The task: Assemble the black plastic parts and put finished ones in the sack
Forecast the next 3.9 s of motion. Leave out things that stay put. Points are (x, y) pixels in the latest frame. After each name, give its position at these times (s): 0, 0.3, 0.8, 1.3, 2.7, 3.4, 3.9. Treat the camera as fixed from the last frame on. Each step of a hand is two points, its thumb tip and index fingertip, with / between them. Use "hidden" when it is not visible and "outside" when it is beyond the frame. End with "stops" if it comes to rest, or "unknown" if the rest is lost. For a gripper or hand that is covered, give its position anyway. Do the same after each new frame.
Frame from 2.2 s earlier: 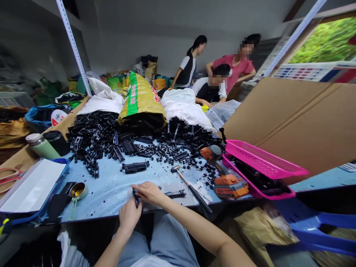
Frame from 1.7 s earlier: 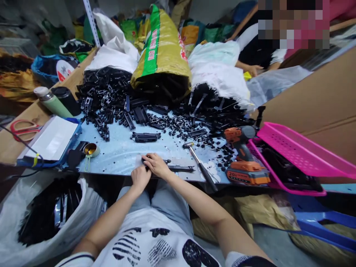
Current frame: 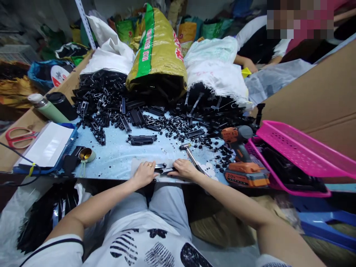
black plastic channel piece: (156, 166) (150, 179) (143, 193) (151, 219) (141, 134) stops
long black plastic arm: (174, 170) (166, 180) (159, 192) (170, 215) hidden hidden hidden
black plastic channel piece: hidden hidden hidden hidden (153, 110) (168, 156) (159, 159)
short black plastic bracket: hidden hidden hidden hidden (94, 133) (153, 157) (148, 156)
left hand: (158, 173)/(155, 166) (150, 170)/(143, 173) (141, 185)/(136, 189) (139, 225)/(154, 208) (99, 131)/(99, 131) (147, 158)/(151, 157) (149, 155)/(150, 148)
right hand: (168, 175)/(172, 166) (166, 185)/(174, 178) (161, 207)/(171, 194) (181, 217)/(160, 202) (156, 112)/(158, 109) (168, 161)/(171, 152) (158, 152)/(155, 146)

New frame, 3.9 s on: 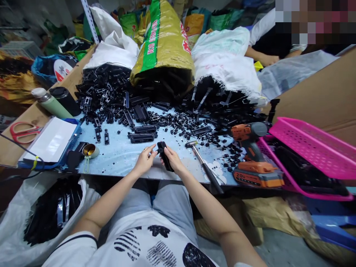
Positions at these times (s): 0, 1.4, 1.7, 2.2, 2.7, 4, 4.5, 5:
black plastic channel piece: (165, 156) (159, 165) (156, 162) (158, 156) (153, 163) (156, 163) stops
short black plastic bracket: (153, 153) (154, 176) (153, 176) hidden hidden (151, 170) stops
long black plastic arm: hidden hidden (201, 90) (169, 182) (175, 170) (174, 169) (179, 169) (179, 169)
left hand: (155, 151)/(156, 144) (153, 162)/(162, 158) (151, 162)/(158, 157) (164, 153)/(160, 148) (166, 164)/(165, 154) (129, 128)/(128, 126) (122, 132)/(122, 131) (125, 142)/(125, 136)
right hand: (165, 148)/(161, 143) (203, 97)/(200, 99) (198, 107)/(197, 108) (170, 176)/(161, 172) (177, 174)/(176, 171) (178, 172)/(179, 167) (179, 126)/(178, 124) (178, 152)/(176, 150)

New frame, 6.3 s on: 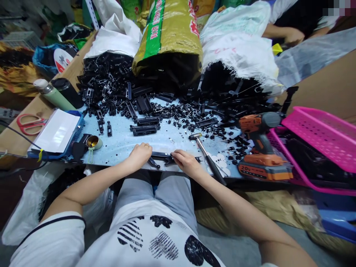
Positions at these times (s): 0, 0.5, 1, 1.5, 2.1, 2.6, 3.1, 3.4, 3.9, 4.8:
black plastic channel piece: (159, 156) (158, 156) (158, 156) (159, 156) (158, 155) (158, 154) (157, 155) (158, 155) (160, 155) (161, 208)
long black plastic arm: (181, 161) (182, 161) (179, 160) (183, 160) (180, 162) (180, 162) (180, 162) (180, 162) (175, 160) (179, 206)
left hand: (147, 153)/(148, 153) (169, 163)/(167, 150) (169, 164)/(166, 149) (168, 163)/(165, 148) (166, 163)/(164, 145) (165, 163)/(163, 146) (165, 163)/(163, 146) (166, 163)/(165, 148) (161, 160)/(159, 153) (150, 191)/(160, 192)
right hand: (174, 158)/(170, 156) (174, 164)/(172, 153) (173, 165)/(169, 155) (173, 163)/(170, 154) (166, 150)/(168, 148) (165, 150)/(169, 152) (166, 154)/(167, 155) (177, 138)/(173, 132) (174, 166)/(181, 161) (185, 197)/(169, 191)

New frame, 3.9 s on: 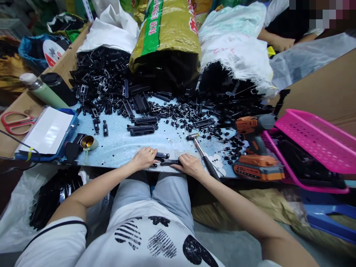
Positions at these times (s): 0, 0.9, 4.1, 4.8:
black plastic channel piece: (158, 156) (163, 215) (142, 136) (142, 136)
long black plastic arm: (174, 162) (181, 213) hidden hidden
black plastic channel piece: hidden hidden (157, 155) (149, 153)
left hand: (160, 161)/(157, 154) (151, 199)/(160, 197) unknown
right hand: (173, 167)/(179, 162) (187, 204)/(169, 195) (158, 160)/(162, 146) (155, 160)/(157, 153)

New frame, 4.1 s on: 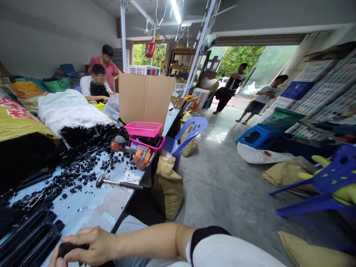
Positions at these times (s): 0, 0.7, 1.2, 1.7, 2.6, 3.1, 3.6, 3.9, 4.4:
black plastic channel piece: (72, 249) (63, 263) (76, 247) (76, 248) (70, 260) (68, 264) (82, 242) stops
short black plastic bracket: hidden hidden hidden outside hidden hidden (77, 266) stops
long black plastic arm: hidden hidden hidden (87, 161) (97, 232) (89, 235) (99, 223) (108, 215) (108, 215)
right hand: (64, 264)/(60, 240) (70, 263)/(69, 248) (91, 170)/(89, 166) (84, 161)/(88, 160) (102, 232)/(105, 222) (94, 234)/(97, 225) (104, 221)/(104, 214) (100, 171)/(99, 170) (86, 197)/(84, 196)

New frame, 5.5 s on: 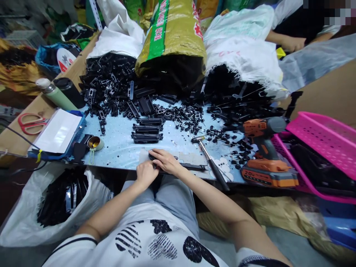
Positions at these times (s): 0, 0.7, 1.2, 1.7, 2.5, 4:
black plastic channel piece: (161, 157) (162, 157) (158, 159) (163, 163) (157, 171) (143, 146)
long black plastic arm: (190, 167) (190, 167) (190, 167) (178, 168) hidden hidden
left hand: (157, 164)/(153, 165) (156, 163)/(154, 162) (157, 164)/(155, 160) (166, 157)/(159, 158) (160, 187)/(161, 172) (152, 162)/(156, 164)
right hand: (154, 161)/(148, 152) (153, 159)/(149, 151) (159, 165)/(156, 154) (177, 169)/(186, 167) (155, 153)/(150, 143) (171, 156)/(172, 147)

